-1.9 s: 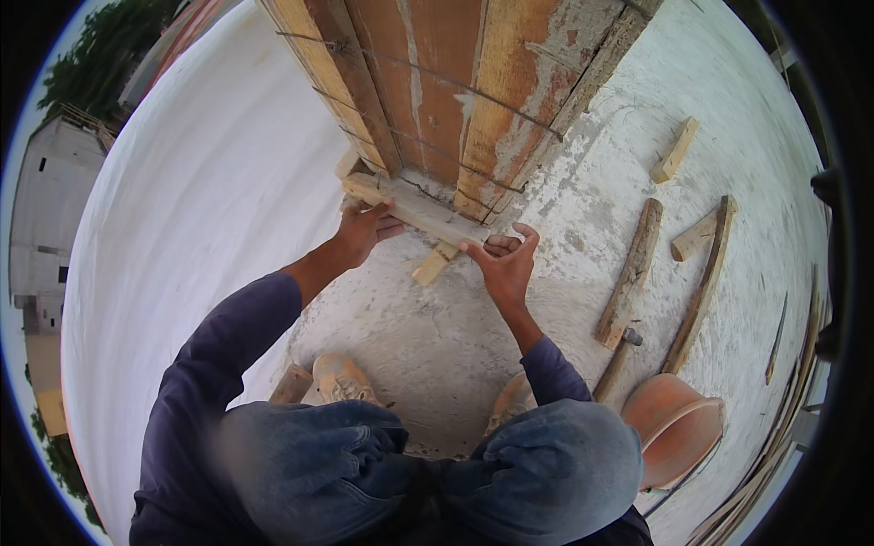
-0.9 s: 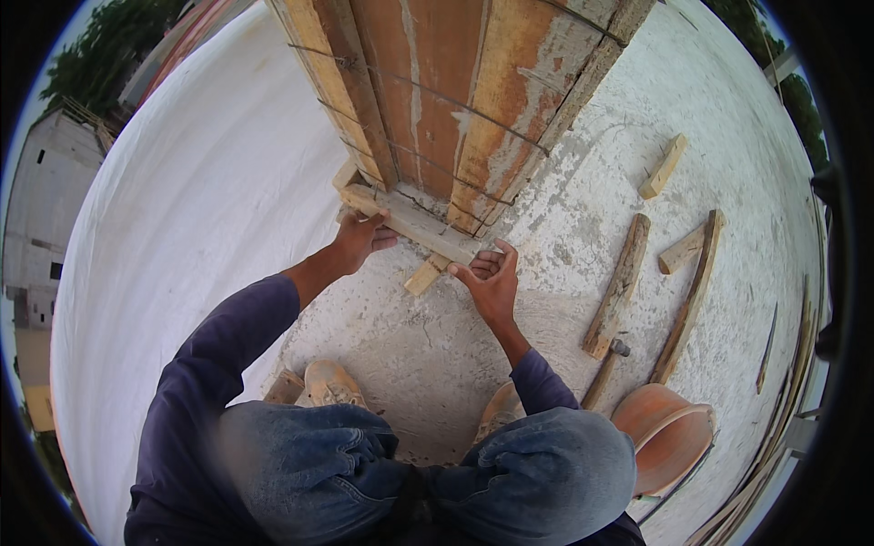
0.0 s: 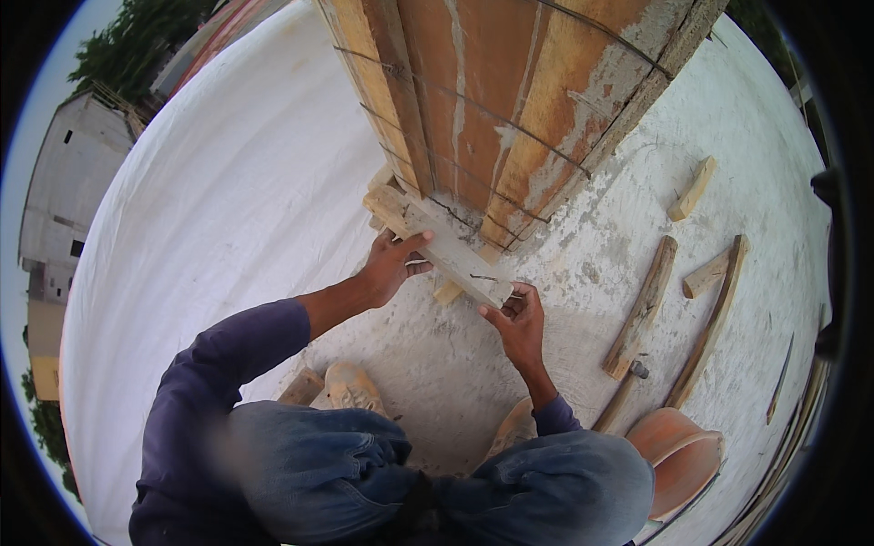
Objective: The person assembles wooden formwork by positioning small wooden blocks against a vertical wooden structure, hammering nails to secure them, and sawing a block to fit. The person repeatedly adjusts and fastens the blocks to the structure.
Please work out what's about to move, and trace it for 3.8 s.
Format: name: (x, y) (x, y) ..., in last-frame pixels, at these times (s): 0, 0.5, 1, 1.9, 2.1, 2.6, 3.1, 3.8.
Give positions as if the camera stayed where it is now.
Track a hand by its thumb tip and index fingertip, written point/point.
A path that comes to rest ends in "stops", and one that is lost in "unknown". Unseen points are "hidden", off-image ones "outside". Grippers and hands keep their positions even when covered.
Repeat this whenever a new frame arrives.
short flat wooden plank with nails: (437, 246) (448, 331) (526, 295) (576, 322) (576, 322) (593, 321) stops
rough log with bark: (643, 308) (643, 308) (622, 301) stops
hammer with wooden handle: (620, 397) (620, 397) (620, 397) (610, 404) (609, 409) (644, 389) (692, 400) (669, 379)
left hand: (425, 235)/(420, 225) (462, 343)/(456, 315) (540, 302)/(528, 303) (531, 284)/(523, 284) (508, 357)/(517, 323) (552, 356)/(554, 310) (549, 344)/(547, 311) (547, 342)/(545, 314)
right hand: (479, 309)/(502, 286) (592, 375)/(607, 369) (570, 360)/(608, 350) (563, 447)/(585, 434) (575, 433)/(574, 419) (592, 423)/(606, 414) (639, 414)/(643, 404) (627, 406)/(636, 405)

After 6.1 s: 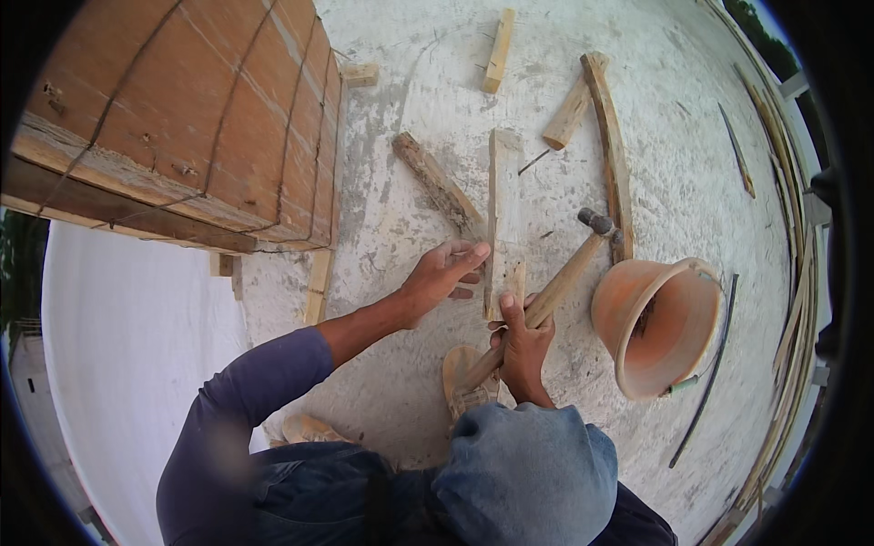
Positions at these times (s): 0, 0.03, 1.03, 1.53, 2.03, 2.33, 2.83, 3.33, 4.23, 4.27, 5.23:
short flat wooden plank with nails: (505, 225) (499, 228) (439, 279) (437, 279) (441, 280) (437, 277) (438, 283) (431, 287) (393, 332) (393, 331) (284, 326)
hammer with wooden handle: (556, 289) (549, 289) (570, 275) (533, 288) (583, 270) (523, 292) (554, 271) (540, 285) stops
left hand: (482, 248)/(470, 249) (488, 252)/(475, 251) (455, 302)/(434, 298) (456, 302)/(435, 297) (459, 300)/(439, 302) (457, 298)/(435, 301) (458, 293)/(432, 296) (443, 297)/(428, 310) (382, 295)/(411, 357) (378, 293)/(414, 354) (259, 318)/(274, 316)
right hand: (510, 294)/(522, 305) (499, 300)/(514, 308) (562, 309)/(545, 315) (539, 318)/(537, 330) (565, 320)/(552, 327) (523, 324)/(531, 336) (542, 319)/(540, 328) (522, 326)/(529, 330) (461, 329)/(449, 285) (461, 330)/(449, 287) (334, 327)/(341, 307)

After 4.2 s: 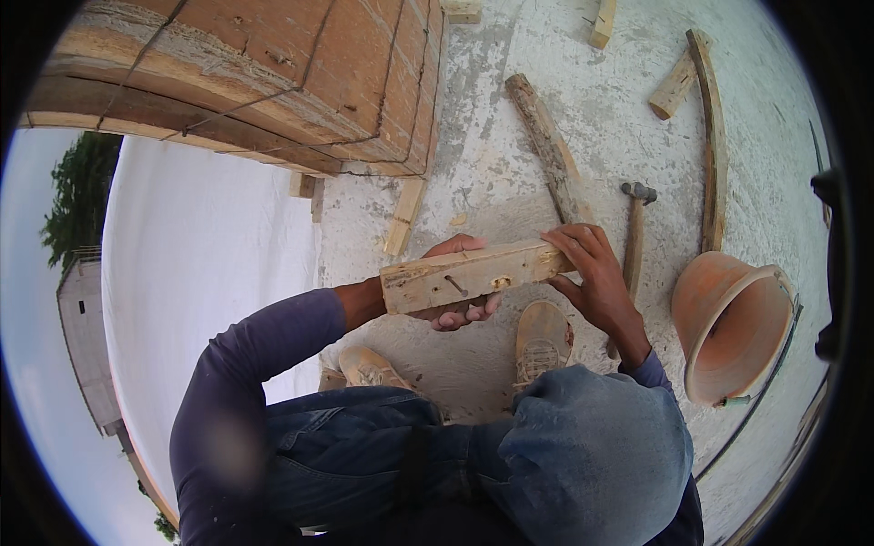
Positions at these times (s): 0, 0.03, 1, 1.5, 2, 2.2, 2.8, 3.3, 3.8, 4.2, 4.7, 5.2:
short flat wooden plank with nails: (478, 273) (478, 273) (362, 252) (368, 191) (379, 193) (375, 194) (377, 196) (364, 249) (384, 243) (387, 219) (378, 197) (378, 194)
small pale wooden block: (403, 217) (403, 217) (403, 217) (403, 217) (403, 217) (403, 217) (407, 227) (419, 219) (430, 215) (498, 229) (519, 237) (502, 273)
left hand: (473, 233)/(493, 302) (469, 230)/(496, 300) (336, 242)/(353, 242) (352, 193)/(361, 195) (358, 192)/(373, 190) (351, 193)/(368, 192) (352, 194)/(364, 193) (344, 223)/(358, 226) (362, 222)/(371, 227) (356, 210)/(374, 211) (351, 188)/(362, 208) (355, 187)/(362, 201)
right hand: (547, 283)/(545, 234) (548, 284)/(544, 235) (416, 259)/(426, 241) (436, 247)/(443, 231) (438, 249)/(443, 234) (426, 258)/(426, 235) (413, 264)/(396, 249) (426, 270)/(412, 259) (444, 268)/(436, 253) (525, 273)/(520, 245) (533, 276)/(540, 254) (516, 318)/(523, 296)

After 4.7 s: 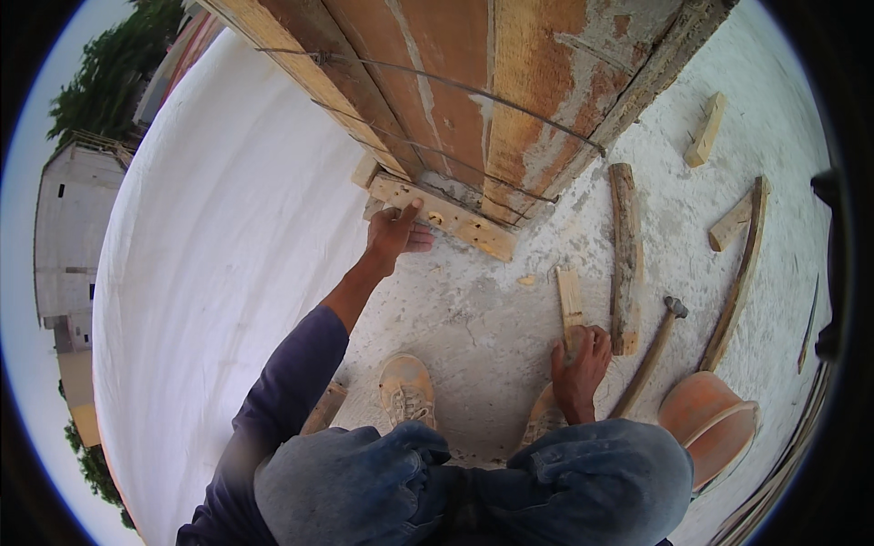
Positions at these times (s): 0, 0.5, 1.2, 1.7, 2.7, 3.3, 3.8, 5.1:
small pale wooden block: (571, 313) (545, 341) (508, 363) stops
long curved wooden batten: (743, 276) (743, 276) (743, 276) (743, 276) (743, 276) (743, 276) (743, 276) (700, 184)
left hand: (420, 199)/(417, 220) (423, 198)/(419, 213) (445, 211)/(425, 207) (441, 210)/(419, 204) (442, 219)/(404, 207) (441, 218)/(407, 204) (441, 218)/(404, 204) (452, 218)/(414, 205)
right hand: (562, 347)/(577, 330) (536, 381)/(550, 364) (505, 403)/(521, 378) (620, 364)/(644, 354) (624, 364)/(665, 351) (653, 249)/(661, 244) (679, 304)/(702, 302) (686, 226)/(702, 215)

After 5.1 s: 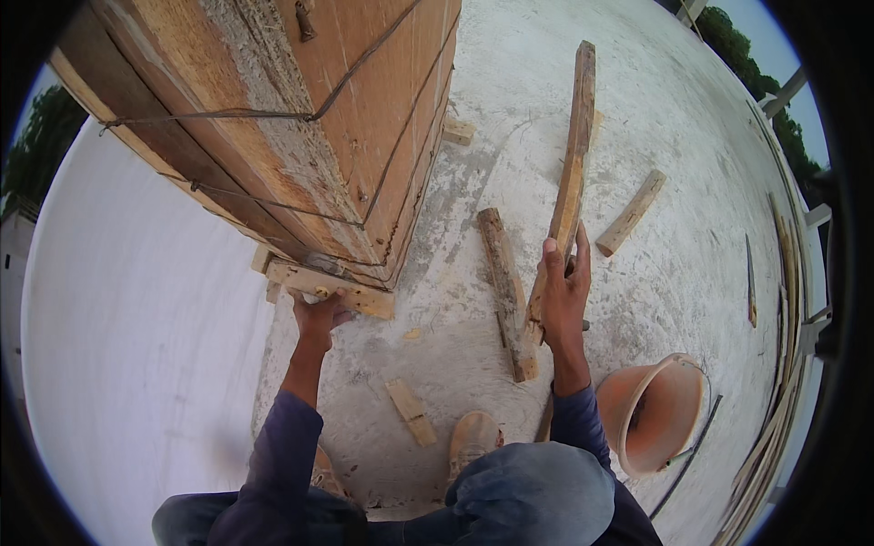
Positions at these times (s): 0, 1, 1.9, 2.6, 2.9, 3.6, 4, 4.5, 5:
long curved wooden batten: (567, 205) (418, 277) (419, 280) (460, 313) (589, 210) (482, 225) (428, 276) (424, 268) (416, 272)
right hand: (551, 248)/(575, 233) (387, 339)/(419, 311) (388, 342)/(429, 306) (481, 346)/(482, 290) (541, 222)/(570, 207) (484, 139)/(517, 163) (403, 295)/(450, 262) (407, 305)/(437, 271) (415, 292)/(435, 265)

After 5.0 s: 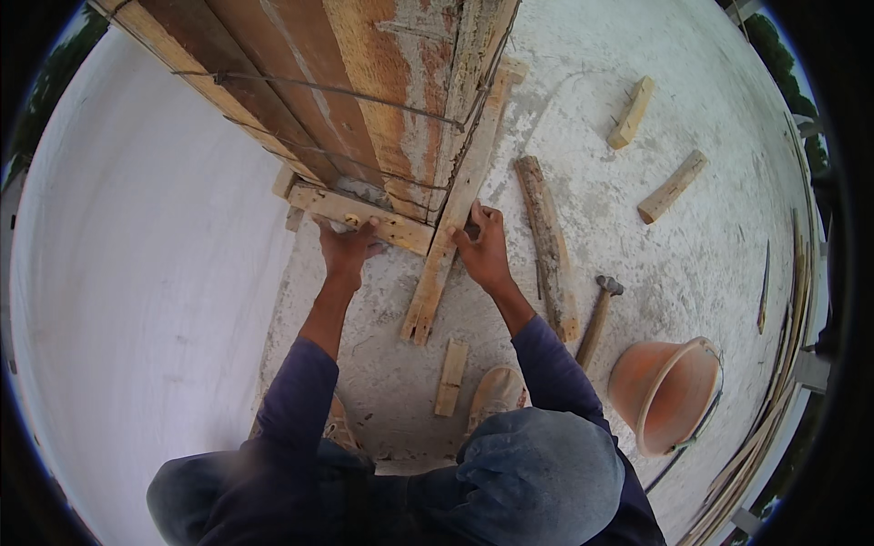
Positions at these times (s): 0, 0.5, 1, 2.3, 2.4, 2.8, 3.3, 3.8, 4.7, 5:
short flat wooden plank with nails: (361, 218) (361, 217) (365, 215) (352, 248) (351, 249) (389, 272) (483, 294) (529, 317) (489, 317) (476, 302)
hammer with wooden handle: (595, 326) (595, 326) (595, 326) (595, 326) (595, 326) (595, 326) (595, 326) (595, 326) (581, 338) (601, 378)
long curved wooden batten: (457, 207) (457, 212) (454, 215) (504, 193) stops
left hand: (375, 219)/(330, 213) (376, 217)/(331, 210) (381, 216)/(325, 215) (352, 250)/(344, 233) (351, 251)/(343, 235) (385, 263)/(379, 264) (513, 333)/(531, 292) (536, 349)/(541, 305) (548, 327)/(529, 284) (534, 310)/(524, 274)
right hand: (450, 230)/(474, 203) (451, 227)/(477, 200) (457, 226)/(481, 198) (456, 260)/(468, 238) (454, 261)/(464, 240) (452, 286)/(452, 264) (539, 290)/(531, 284) (565, 322)/(547, 301) (554, 397)/(577, 387) (574, 427)/(594, 420)

